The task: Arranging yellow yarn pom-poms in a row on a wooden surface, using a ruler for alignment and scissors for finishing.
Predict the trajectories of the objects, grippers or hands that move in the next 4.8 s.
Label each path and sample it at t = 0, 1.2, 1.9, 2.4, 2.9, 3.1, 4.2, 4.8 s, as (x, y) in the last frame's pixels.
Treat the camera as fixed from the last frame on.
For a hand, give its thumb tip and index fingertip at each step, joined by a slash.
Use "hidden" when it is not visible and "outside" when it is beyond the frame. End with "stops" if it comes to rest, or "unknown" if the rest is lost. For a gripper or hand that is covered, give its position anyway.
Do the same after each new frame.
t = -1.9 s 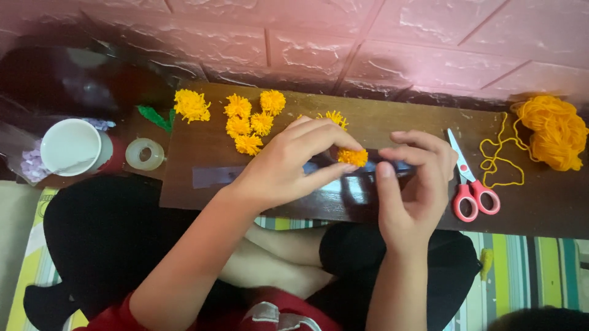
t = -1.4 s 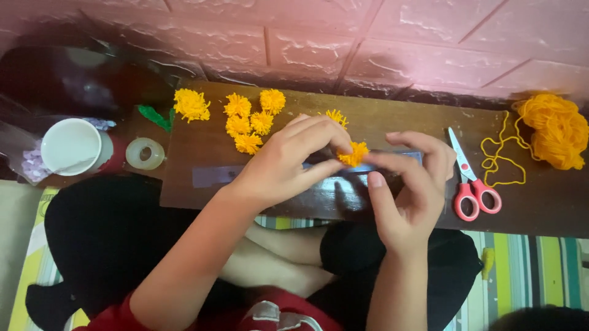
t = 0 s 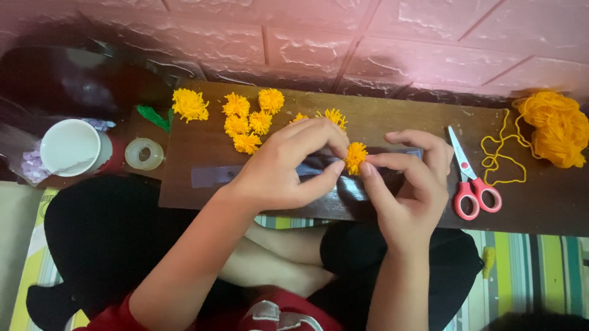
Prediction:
round yellow yarn pom-pom: (355, 157) (354, 156) (348, 168) stops
right hand: (366, 159)/(369, 159) (351, 162)/(358, 164) (352, 164)/(355, 168) (359, 170)/(359, 172) (362, 164)/(364, 163) (359, 162)/(361, 161) (354, 163)/(357, 166) (352, 163)/(358, 163)

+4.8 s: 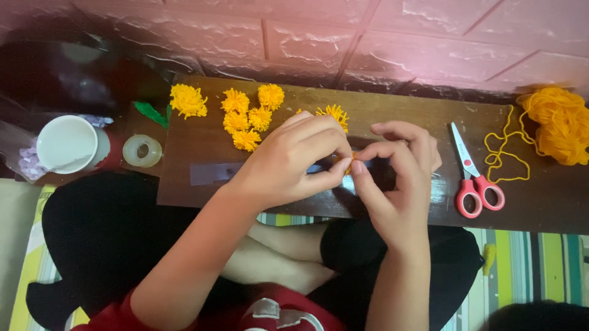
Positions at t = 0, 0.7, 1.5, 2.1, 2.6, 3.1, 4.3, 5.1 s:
round yellow yarn pom-pom: (351, 165) (349, 166) (357, 150) (358, 151) (354, 156) (357, 154) (360, 158) (359, 162)
left hand: (347, 157)/(338, 161) (337, 154)/(332, 158) (347, 153)/(353, 133) (347, 149)/(348, 147) (351, 172)/(359, 149) (350, 157)/(354, 151) (348, 154)/(344, 154) (353, 163)/(348, 158)
right hand: (354, 161)/(360, 160) (363, 162)/(363, 165) (354, 161)/(363, 153) (369, 159)/(375, 143) (370, 157)/(370, 159) (355, 161)/(366, 147) (387, 155)/(378, 135) (363, 162)/(367, 161)

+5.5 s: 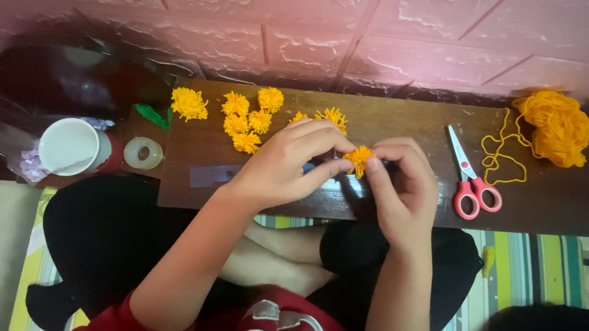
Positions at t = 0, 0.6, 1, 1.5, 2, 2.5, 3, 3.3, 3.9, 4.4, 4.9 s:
round yellow yarn pom-pom: (359, 160) (362, 157) (361, 152) (342, 126) (208, 131) (212, 142) stops
small yellow yarn pom-pom: (246, 143) (246, 143) (246, 143) (246, 143) (246, 143) (246, 143) (253, 162) (245, 166) (252, 140) (247, 155) (242, 158)
left hand: (351, 165)/(350, 157) (350, 156)/(339, 159) (349, 157)/(350, 149) (324, 121)/(322, 120) (186, 121)/(186, 123) (246, 161)/(240, 131) (268, 180)/(257, 147) (253, 190)/(245, 150) (240, 150)/(227, 136) (269, 169)/(247, 160) (328, 160)/(330, 104)
right hand: (371, 158)/(369, 159) (363, 159)/(362, 159) (371, 156)/(365, 151) (382, 153)/(374, 132) (382, 154)/(371, 138) (380, 154)/(365, 144) (378, 154)/(361, 151) (377, 155)/(360, 153) (375, 156)/(358, 153) (375, 156)/(358, 154) (378, 154)/(362, 151)

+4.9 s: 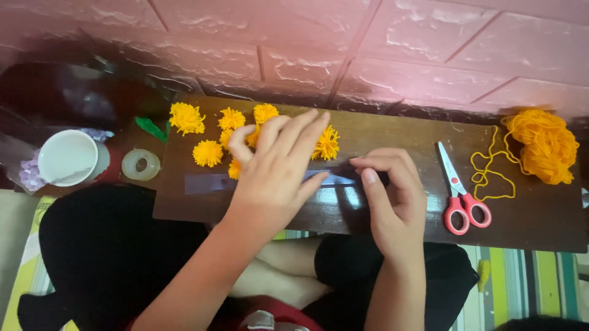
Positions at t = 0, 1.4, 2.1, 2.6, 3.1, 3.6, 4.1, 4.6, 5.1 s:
large shaggy yellow yarn pom-pom: (326, 143) (360, 168) (364, 167) (370, 163) (363, 163) (350, 165) (354, 158) (355, 164) (352, 166)
left hand: (322, 173)/(323, 120) (321, 161)/(354, 156) (331, 157)/(354, 154) (338, 157)/(358, 144) (338, 156)/(354, 146) (325, 156)/(351, 144) (365, 183)/(352, 147) (342, 160)/(348, 156) (350, 178)/(353, 152)
right hand: (368, 169)/(354, 166) (440, 212)/(482, 204) unknown

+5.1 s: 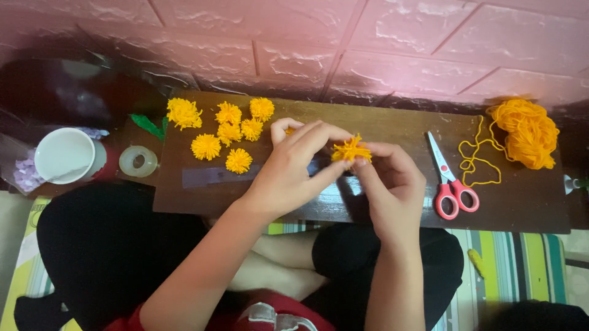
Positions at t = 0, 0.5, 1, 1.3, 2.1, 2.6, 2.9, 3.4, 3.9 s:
large shaggy yellow yarn pom-pom: (351, 151) (352, 152) (346, 153) (346, 151) (356, 154) (419, 141) (478, 149) (404, 128) (338, 138)
left hand: (349, 164)/(351, 139) (339, 149)/(348, 134) (331, 141)/(344, 132) (330, 139)/(344, 129) (341, 153)/(349, 148) (337, 149)/(350, 147) (337, 152)/(351, 148) (346, 164)/(356, 116) (303, 150)/(290, 91)
right hand: (357, 160)/(360, 144) (358, 159)/(368, 133) (359, 158)/(358, 151) (364, 158)/(360, 155) (354, 157)/(359, 137) (417, 153)/(440, 148) (463, 176)/(491, 156) (434, 168)/(424, 136) (414, 168)/(407, 147)

